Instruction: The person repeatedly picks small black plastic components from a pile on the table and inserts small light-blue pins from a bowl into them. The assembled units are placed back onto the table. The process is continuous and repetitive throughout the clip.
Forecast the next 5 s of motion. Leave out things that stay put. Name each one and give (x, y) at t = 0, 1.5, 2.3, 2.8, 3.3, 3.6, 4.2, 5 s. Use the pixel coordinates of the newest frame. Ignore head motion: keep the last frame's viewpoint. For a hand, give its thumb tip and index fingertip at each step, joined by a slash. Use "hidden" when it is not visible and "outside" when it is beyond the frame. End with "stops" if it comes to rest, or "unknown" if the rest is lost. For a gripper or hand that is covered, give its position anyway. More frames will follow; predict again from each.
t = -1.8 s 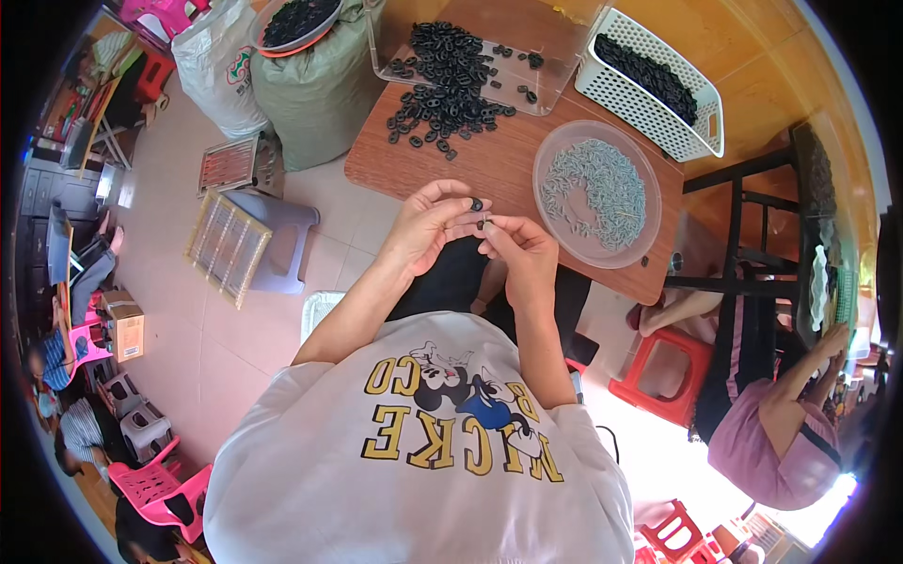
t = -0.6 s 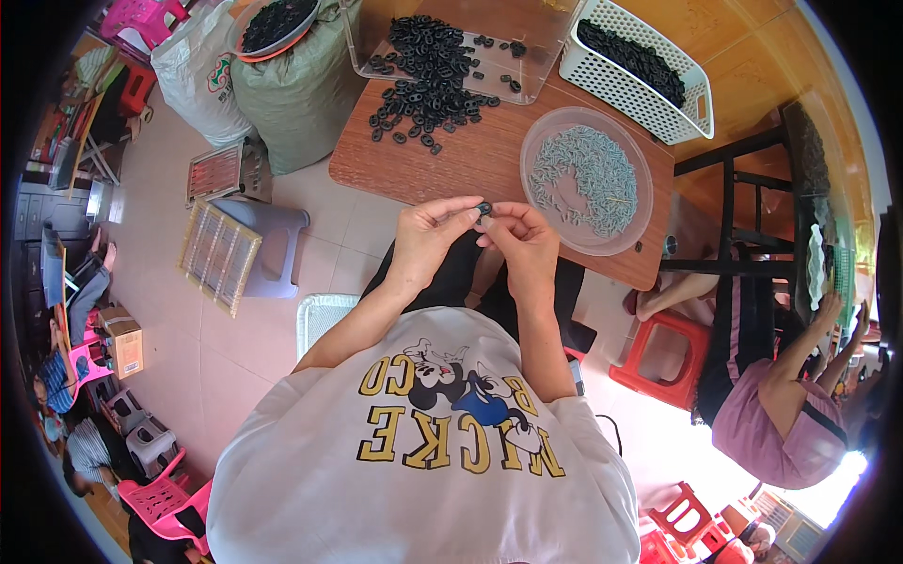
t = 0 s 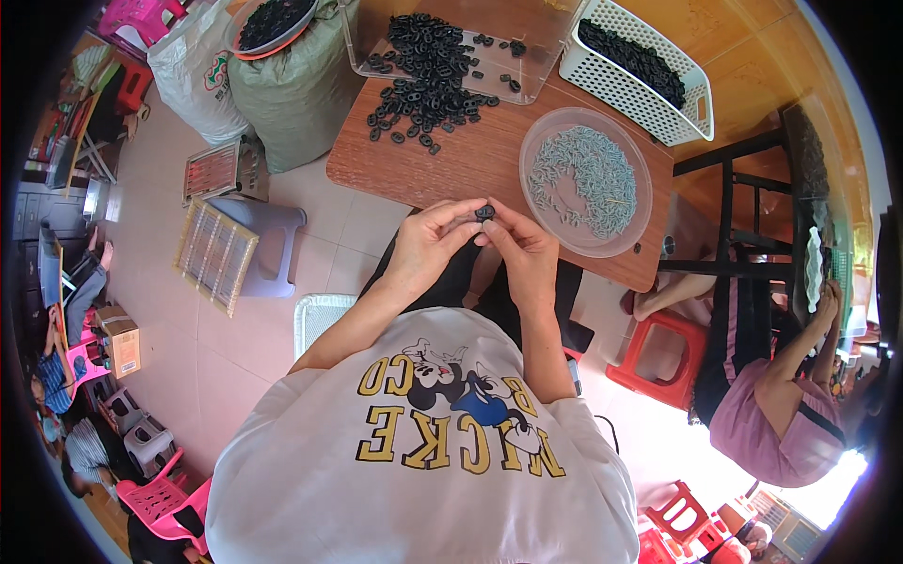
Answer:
small black oval plastic piece: (484, 213) (739, 139) hidden hidden hidden hidden hidden hidden
small black oval plastic piece: (485, 216) (739, 142) hidden hidden hidden hidden hidden hidden
small black oval plastic piece: hidden hidden hidden (459, 237) (505, 290) (509, 290) (513, 289) (543, 227)
left hand: (475, 229)/(483, 202) (442, 212)/(451, 194) (409, 228)/(416, 217) (473, 182)/(480, 167) (557, 162)/(559, 159) (554, 159)/(557, 158) (559, 162)/(561, 157) (519, 212)/(524, 215)
right hand: (489, 226)/(488, 202) (707, 149)/(725, 137) (435, 158)/(444, 151) (470, 233)/(463, 232) (509, 295)/(508, 278) (514, 295)/(512, 279) (519, 292)/(517, 278) (546, 237)/(546, 223)

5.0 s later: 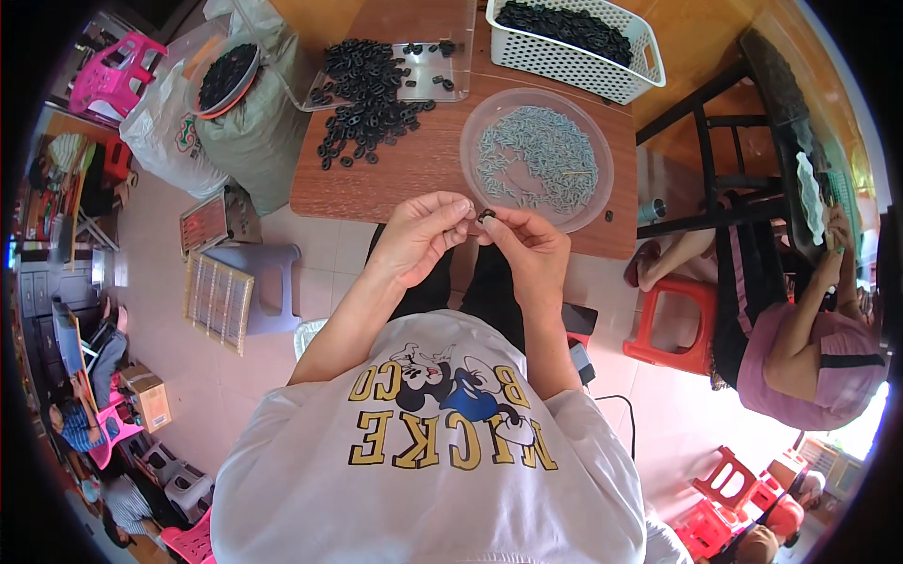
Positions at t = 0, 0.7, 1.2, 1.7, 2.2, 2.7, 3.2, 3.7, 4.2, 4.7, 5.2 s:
small black oval plastic piece: (487, 214) (481, 225) (473, 220) (466, 231) (458, 225) (458, 237) (464, 230) (441, 225) (443, 231) (444, 226) (436, 233)
left hand: (459, 205)/(466, 207) (465, 221)/(472, 222) (457, 217)/(461, 211) (453, 229)/(457, 217) (442, 222)/(444, 209) (445, 233)/(448, 214) (407, 210)/(408, 195) (422, 217)/(427, 203) (429, 227)/(433, 208) stops
right hand: (491, 224)/(490, 210) (485, 232)/(484, 222) (477, 230)/(480, 218) (469, 234)/(468, 229) (461, 231)/(462, 224) (458, 240)/(460, 237) (466, 234)/(466, 228) (446, 231)/(446, 221) (446, 237)/(447, 231) (449, 236)/(451, 225) (441, 237)/(441, 233)

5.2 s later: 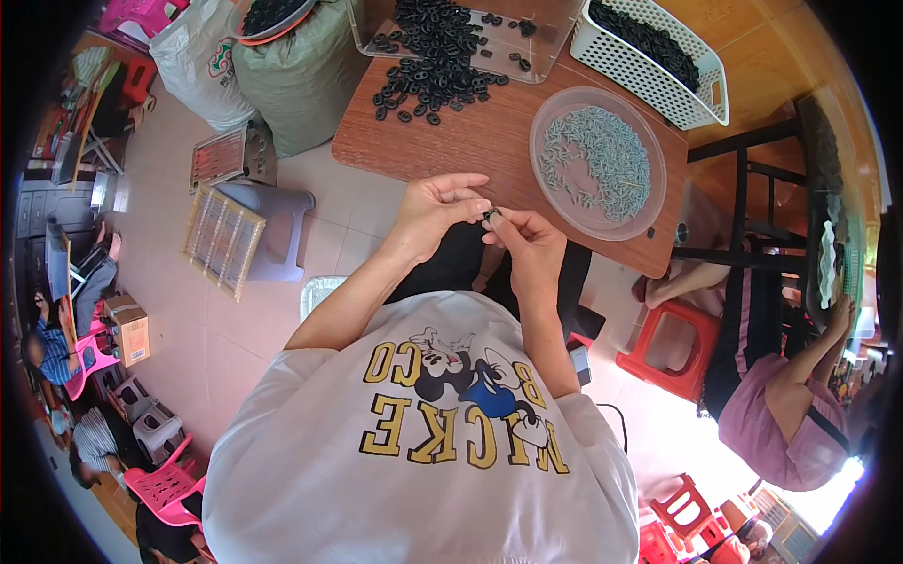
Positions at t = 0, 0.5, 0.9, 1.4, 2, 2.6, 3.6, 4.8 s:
small black oval plastic piece: (491, 213) (502, 215) (504, 206) (523, 191) (515, 198) (515, 204) stops
small black oval plastic piece: hidden hidden hidden (499, 168) (511, 178) (511, 184) (513, 197) (511, 201)
left hand: (482, 204)/(486, 182) (436, 133)/(439, 118) (429, 140)/(437, 126) (481, 167)/(491, 159) (494, 181)/(502, 169) (494, 190)/(503, 176) (501, 212)/(503, 189) (494, 214)/(503, 192)
right hand: (496, 218)/(495, 213) (506, 220)/(505, 214) (506, 214)/(504, 205) (530, 198)/(530, 187) (520, 203)/(520, 195) (521, 209)/(521, 201) (516, 212)/(521, 197) (513, 213)/(515, 192)

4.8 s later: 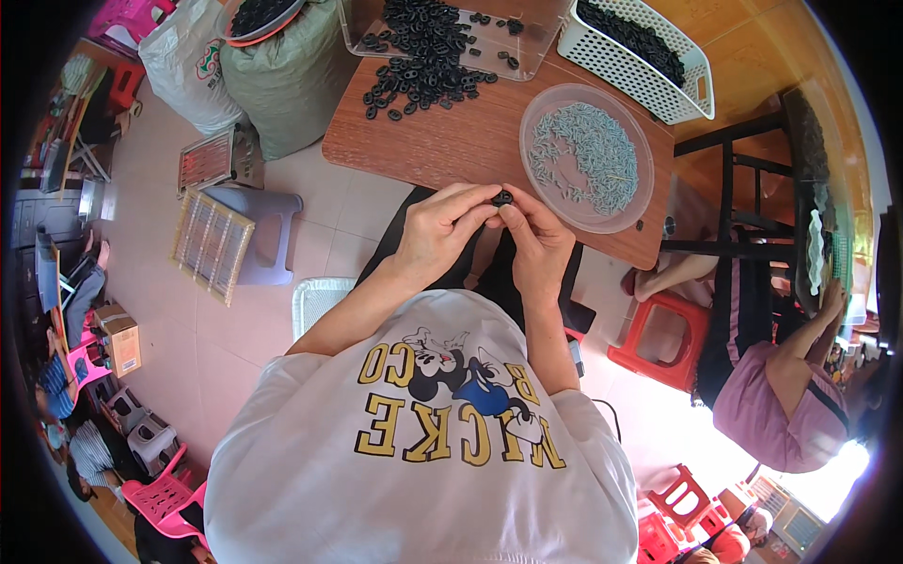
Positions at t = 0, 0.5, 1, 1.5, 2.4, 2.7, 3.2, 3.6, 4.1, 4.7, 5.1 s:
small black oval plastic piece: (502, 200) (502, 200) (740, 55) hidden hidden hidden hidden hidden hidden hidden hidden
small black oval plastic piece: (502, 196) (502, 197) (739, 52) hidden hidden hidden hidden hidden hidden hidden hidden
small black oval plastic piece: hidden hidden hidden hidden (509, 188) (527, 203) (574, 236) (535, 252) (527, 249) stops
left hand: (486, 209)/(495, 188) (486, 203)/(492, 188) (392, 138)/(391, 127) (441, 119)/(448, 106) (498, 185)/(501, 175) (519, 207)/(521, 198) (549, 190)/(552, 183) (548, 149)/(550, 144) (546, 148)/(550, 143) (554, 147)/(551, 141) (557, 145)/(556, 141)
right hand: (505, 208)/(506, 188) (500, 212)/(504, 187) (725, 65)/(741, 57) (653, 561)/outside (510, 203)/(510, 191) (526, 211)/(527, 205) (575, 242)/(571, 234) (535, 257)/(534, 251) (531, 255)/(529, 249) stops

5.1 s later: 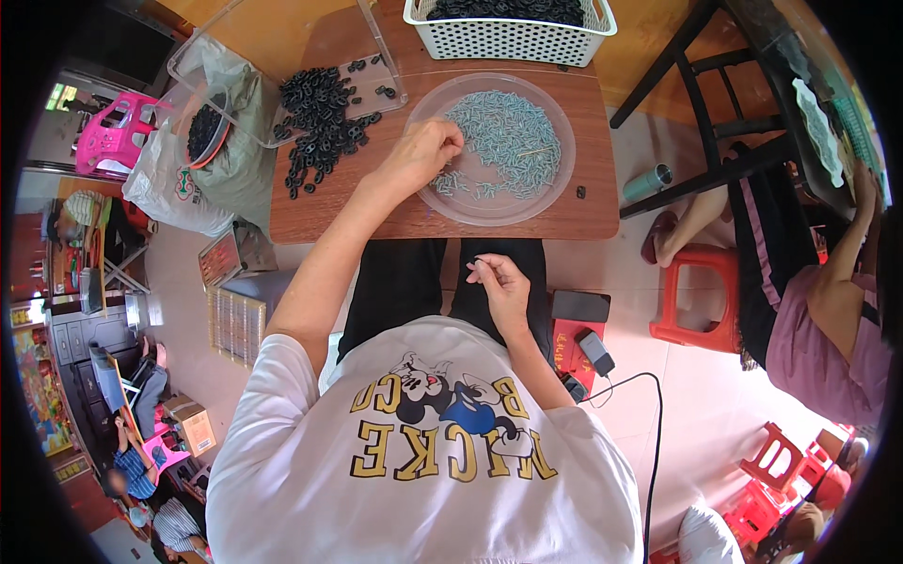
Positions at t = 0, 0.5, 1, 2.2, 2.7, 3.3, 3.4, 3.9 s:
left hand: (454, 150)/(454, 145) (450, 176)/(452, 171) (408, 148)/(390, 140) (406, 173)/(409, 143) (407, 165)/(407, 141) (465, 180)/(462, 176) (468, 179)/(466, 176) (454, 167)/(456, 167)

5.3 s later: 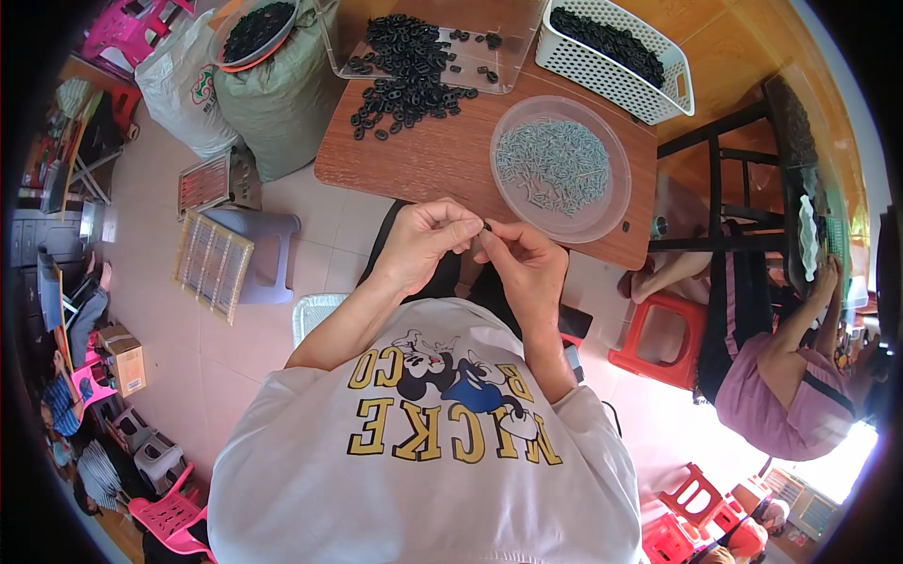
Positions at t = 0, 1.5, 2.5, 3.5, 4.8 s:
small black oval plastic piece: (485, 226) (470, 217) (469, 191) (468, 194) (468, 208)
small black oval plastic piece: hidden hidden (452, 178) (465, 190) (466, 205)
left hand: (472, 223)/(474, 226) (384, 152)/(387, 138) (442, 182)/(449, 165) (457, 212)/(463, 182) (452, 215)/(460, 193)
right hand: (484, 235)/(484, 228) (474, 223)/(473, 214) (473, 197)/(471, 190) (471, 205)/(470, 176) (471, 214)/(472, 195)

